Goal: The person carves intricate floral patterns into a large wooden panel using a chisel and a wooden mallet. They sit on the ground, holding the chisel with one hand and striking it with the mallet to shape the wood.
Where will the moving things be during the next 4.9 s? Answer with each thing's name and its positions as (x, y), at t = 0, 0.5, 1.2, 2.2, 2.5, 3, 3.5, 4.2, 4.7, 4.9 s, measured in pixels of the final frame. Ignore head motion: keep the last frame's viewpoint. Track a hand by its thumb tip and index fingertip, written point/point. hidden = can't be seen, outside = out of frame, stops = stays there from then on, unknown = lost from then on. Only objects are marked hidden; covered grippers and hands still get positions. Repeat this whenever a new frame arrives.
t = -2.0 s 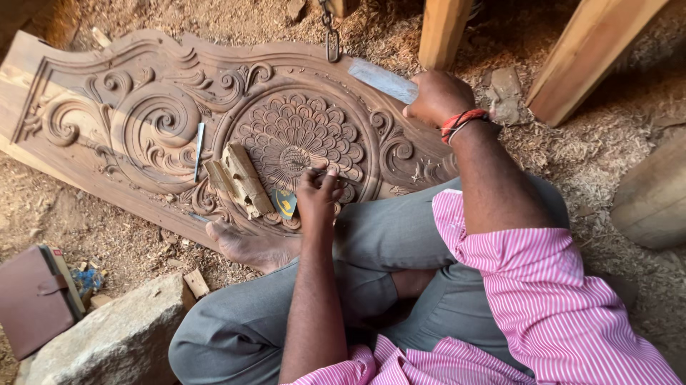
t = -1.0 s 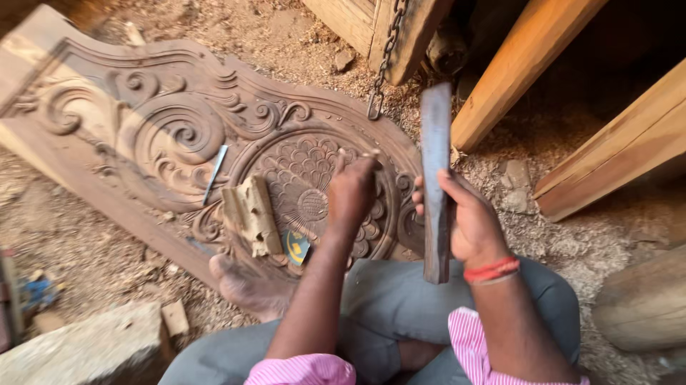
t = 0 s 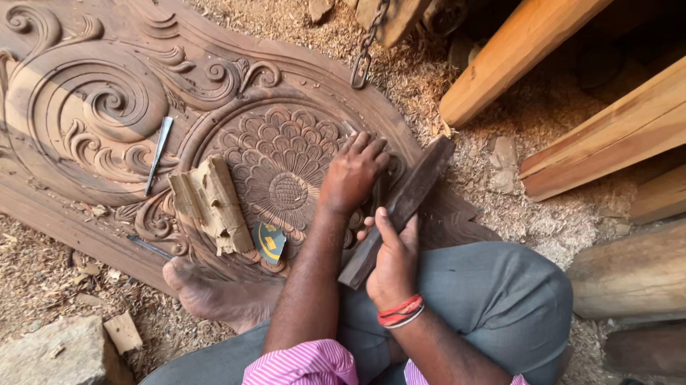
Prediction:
dark wooden mallet bar: (398, 212) (395, 193) (398, 184) (396, 180) (394, 180) (413, 187) (395, 181) (403, 184) (408, 180) (412, 180)
left hand: (380, 164)/(386, 156) (377, 167)/(387, 156) (372, 154)/(387, 140) (376, 150)/(385, 134) (373, 150)/(385, 134) (371, 149)/(386, 132) (373, 149)/(385, 131) (386, 156)/(393, 135) (381, 154)/(394, 134) (380, 152)/(392, 131)
right hand: (381, 211)/(390, 198) (377, 199)/(394, 183) (375, 194)/(405, 181) (372, 192)/(407, 180) (370, 192)/(406, 178) (381, 202)/(416, 193) (373, 196)/(410, 179) (376, 191)/(416, 176) (381, 190)/(420, 176) (383, 192)/(419, 179)

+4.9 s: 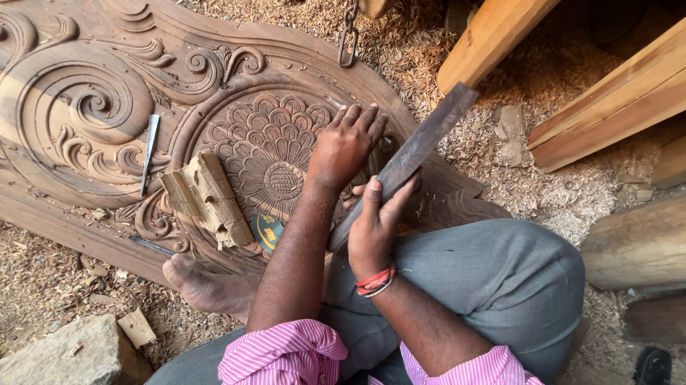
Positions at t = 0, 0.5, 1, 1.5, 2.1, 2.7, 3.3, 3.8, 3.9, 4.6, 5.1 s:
dark wooden mallet bar: (403, 167) (381, 161) (407, 165) (378, 166) (398, 166) (397, 166) (404, 165) (369, 164) (384, 164) (389, 166) (375, 168)
thin metal carving chisel: (350, 114) (342, 111) (347, 111) (342, 112) (346, 110) (346, 109) (345, 105) stops
left hand: (368, 137)/(379, 113) (358, 132)/(371, 106) (355, 129)/(372, 106) (355, 127)/(367, 103) (353, 126)/(366, 103) (353, 120)/(364, 98) (351, 122)/(363, 100) (352, 119)/(361, 97) stops
right hand: (372, 183)/(411, 164) (360, 181)/(402, 159) (371, 182)/(414, 169) (360, 183)/(395, 161) (370, 181)/(407, 165) (368, 182)/(406, 168) (378, 184)/(411, 165) (353, 183)/(389, 158) (366, 184)/(400, 161) (369, 183)/(402, 166) (357, 182)/(392, 157)

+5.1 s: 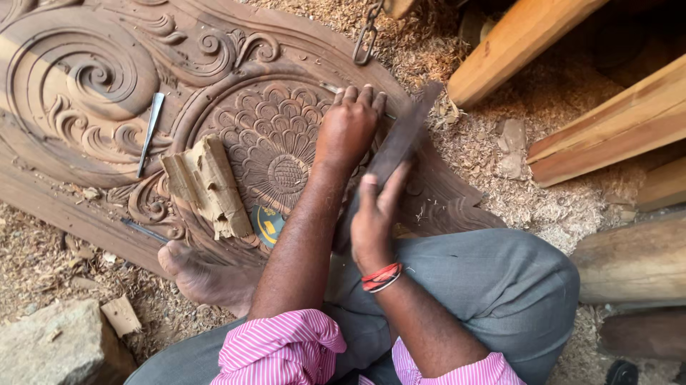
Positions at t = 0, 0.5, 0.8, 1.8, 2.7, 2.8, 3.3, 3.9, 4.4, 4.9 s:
dark wooden mallet bar: (387, 164) (389, 179) (387, 197) (452, 310) (524, 361) (521, 359) (577, 341) (498, 167) hidden hidden
thin metal carving chisel: (355, 99) (133, 58) hidden hidden hidden hidden hidden (388, 146) hidden hidden
torn cardboard piece: (206, 185) (206, 185) (217, 222) (77, 284) (190, 237) (191, 239) (230, 258) stops
left hand: (366, 110)/(374, 90) (168, 57)/(167, 50) (212, 166)/(169, 174) (64, 227)/(65, 214) (151, 208)/(168, 201) (173, 210)/(192, 195) (346, 181)/(340, 153) (390, 157)/(386, 142) unknown
right hand: (368, 176)/(405, 154) (374, 182)/(404, 164) (358, 202)/(399, 175) (448, 337)/(419, 317) outside/(500, 349) outside/(499, 350) outside/(545, 331) (499, 217)/(508, 167) (507, 124)/(496, 122) (494, 137)/(486, 131)

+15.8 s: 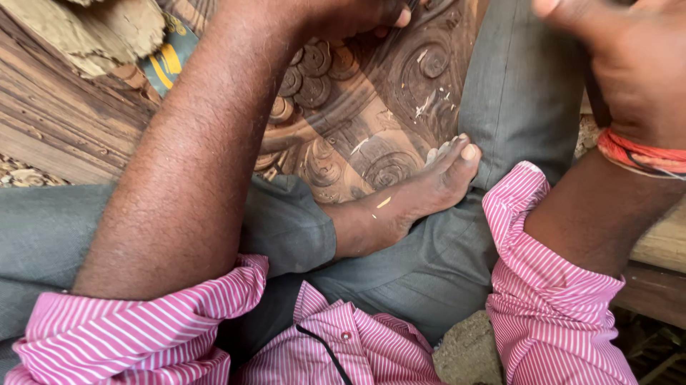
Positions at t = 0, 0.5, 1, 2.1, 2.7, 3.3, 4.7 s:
dark wooden mallet bar: hidden (553, 9) (583, 10) (557, 53) (516, 117) (510, 130) (598, 165)
thin metal carving chisel: hidden hidden (414, 12) (300, 95) (174, 145) (165, 63) (330, 120)
torn cardboard piece: (91, 29) (91, 29) (91, 29) (91, 29) (139, 65) outside outside
right hand: (549, 32)/(569, 49) (532, 33)/(580, 72) (542, 57)/(556, 28) (559, 56)/(546, 47) (497, 142)/(497, 112) (504, 143)/(498, 121) (592, 173)/(652, 98)

